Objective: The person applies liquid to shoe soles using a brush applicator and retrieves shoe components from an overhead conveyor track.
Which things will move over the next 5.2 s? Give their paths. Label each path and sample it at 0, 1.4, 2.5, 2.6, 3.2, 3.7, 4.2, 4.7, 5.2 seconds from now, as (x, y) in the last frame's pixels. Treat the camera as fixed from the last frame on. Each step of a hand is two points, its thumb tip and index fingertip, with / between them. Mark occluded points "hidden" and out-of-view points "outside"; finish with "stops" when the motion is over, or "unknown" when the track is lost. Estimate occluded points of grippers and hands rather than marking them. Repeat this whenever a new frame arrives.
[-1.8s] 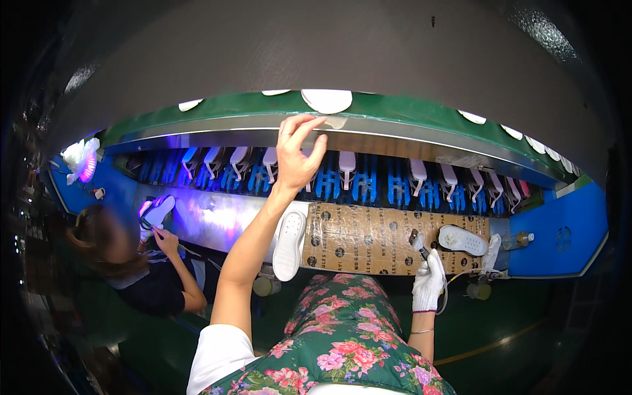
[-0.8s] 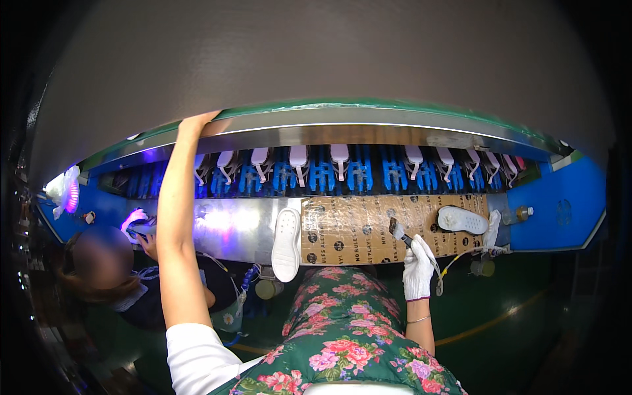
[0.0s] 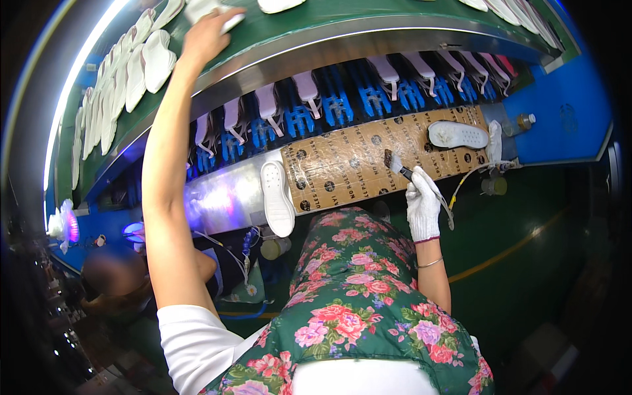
brush applicator with hose: (401, 169) (402, 170) (439, 168) (438, 162) (439, 156) (448, 167) (456, 166) (462, 181) (462, 164)
white sole with pink trim: (209, 12) outside stops
black and lilac shoe upper on last: (306, 87) (306, 87) (322, 90) (332, 98) (361, 109) (323, 86) (331, 75) stops
left hand: (220, 33)/(242, 8) (285, 85)/(273, 65) (306, 90)/(310, 98) (313, 98)/(320, 104) (352, 114)/(353, 121) (321, 92)/(319, 105) (327, 111)/(314, 114) (405, 83)/(390, 79) (370, 57)/(376, 64)
right hand: (416, 174)/(416, 166) (416, 176)/(416, 170) (452, 175)/(451, 170) (452, 170)/(450, 164) (453, 162)/(451, 155) (461, 174)/(460, 168) (467, 175)/(466, 170) (472, 191)/(471, 187) (473, 174)/(470, 170)

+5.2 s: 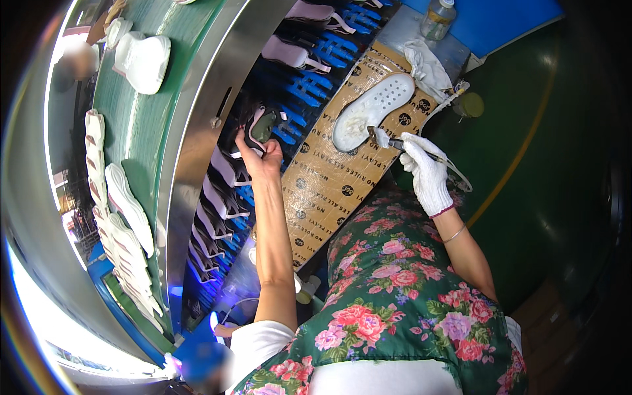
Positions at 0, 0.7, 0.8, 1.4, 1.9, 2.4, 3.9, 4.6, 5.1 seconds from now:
brush applicator with hose: (390, 141) (404, 153) (400, 152) (373, 146) (407, 162) (399, 150) (276, 235) (266, 276) (247, 271)
white sole with pink trim: (129, 207) (129, 207) (129, 207) (129, 207) (129, 207) (129, 207) (264, 297) (279, 284) (278, 277)
black and lilac shoe upper on last: (255, 126) (252, 99) (252, 94) (269, 94) (259, 95) (267, 92) stops
left hand: (239, 126)/(250, 124) (259, 90)/(255, 93) (268, 87)/(261, 90) (296, 122)/(289, 121) (285, 92)/(286, 99) (311, 111)/(304, 111) (221, 278)/(221, 269) (265, 273)/(293, 248) (266, 273)/(290, 233)
right hand: (408, 142)/(405, 136) (421, 155)/(419, 148) unknown

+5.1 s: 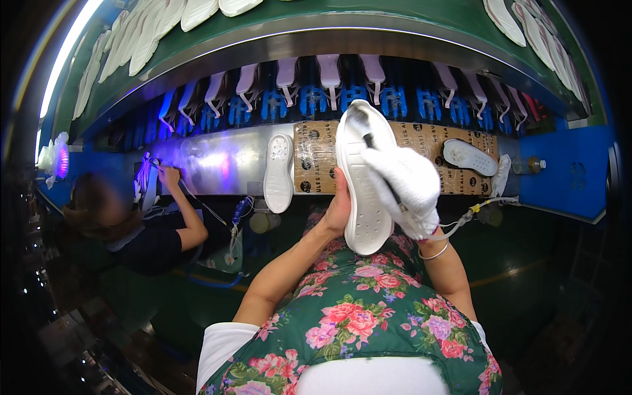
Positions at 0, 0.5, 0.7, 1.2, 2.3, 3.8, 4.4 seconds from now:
brush applicator with hose: (368, 140) (353, 170) (355, 161) (338, 201) (338, 202) (344, 204) (362, 175)
white sole with pink trim: (363, 178) (358, 169) (353, 162) (320, 148) (354, 143) (355, 147) (346, 170)
left hand: (327, 164)/(378, 160) (314, 159)/(369, 149) (309, 149)/(361, 139) (276, 147)/(348, 150) (312, 113)/(367, 127) (351, 108)/(368, 129) (343, 171)/(358, 169)
right hand: (379, 173)/(372, 157) (378, 190)/(372, 176) (375, 190)/(366, 178) (363, 222)/(354, 211) (354, 233)/(346, 222) (364, 212)/(360, 200) (377, 183)/(374, 174)

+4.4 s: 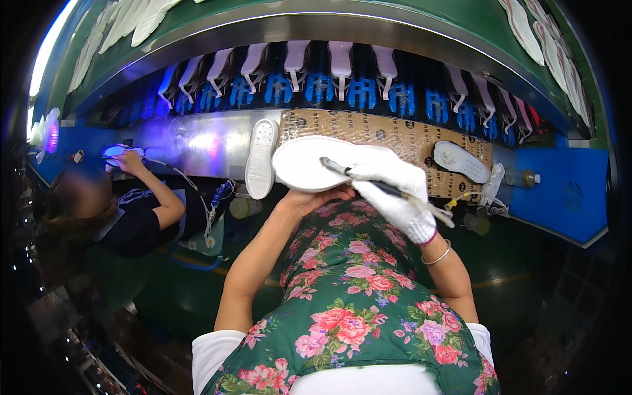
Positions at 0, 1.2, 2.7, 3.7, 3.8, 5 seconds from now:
brush applicator with hose: (346, 171) (349, 141) (322, 206) (326, 201) (324, 207) (437, 179)
white sole with pink trim: (331, 164) (341, 140) (323, 121) (387, 136) (386, 136) (393, 114)
left hand: (328, 165)/(345, 164) (315, 160)/(353, 139) (276, 131)/(340, 111) (316, 102)/(379, 119) (315, 102)/(379, 118) (301, 139)/(395, 109)
right hand: (361, 180)/(358, 170) (356, 178)/(363, 157) (343, 213)/(340, 199) (342, 230)/(335, 220) (341, 231)/(335, 222) (452, 193)/(454, 181)

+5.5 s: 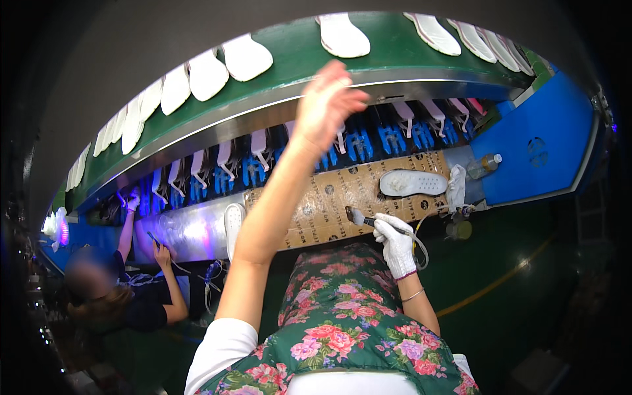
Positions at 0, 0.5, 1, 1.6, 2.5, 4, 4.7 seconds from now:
brush applicator with hose: (366, 220) (355, 203) (272, 239) (275, 204) (258, 258) (263, 278) (275, 255)
white sole with pink trim: (247, 56) (203, 134) (277, 268) (281, 251) (261, 244) (255, 215) (280, 224)
left hand: (339, 74)/(330, 63) (152, 170)/(142, 153) (245, 227)/(266, 217) (258, 240)/(313, 229) (230, 240)/(268, 216) (234, 188)/(282, 189) (293, 188)/(302, 205)
right hand: (378, 222)/(378, 215) (371, 204)/(367, 197) (294, 238)/(286, 225) (293, 225)/(284, 215) (280, 270)/(267, 263) (285, 286)/(271, 283) (293, 264)/(284, 262)

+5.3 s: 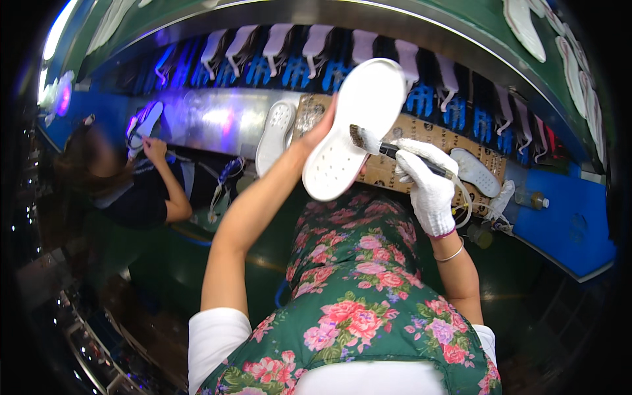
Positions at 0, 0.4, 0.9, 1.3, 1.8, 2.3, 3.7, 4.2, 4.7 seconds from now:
brush applicator with hose: (382, 148) (366, 165) (373, 161) (383, 117) (360, 141) (376, 132) (358, 175) (340, 193) (403, 142)
white sole with pink trim: (354, 128) (348, 158) (339, 140) (360, 142) (355, 120) (340, 113) (400, 123) (408, 125) (373, 143)
left hand: (337, 97)/(378, 122) (327, 149)/(352, 147) (298, 150)/(354, 130) (329, 152)/(380, 138) (331, 145)/(382, 134) (308, 125)/(368, 112) (328, 88)/(393, 108) (337, 89)/(404, 115) (339, 126)/(385, 140)
right hand: (400, 155)/(399, 142) (378, 180)/(376, 169) (385, 187)/(387, 173) (385, 168)/(385, 144) (371, 174)/(377, 154) (379, 169)/(379, 152) (368, 205)/(365, 191) (361, 207)/(360, 196) (413, 158)/(415, 146)

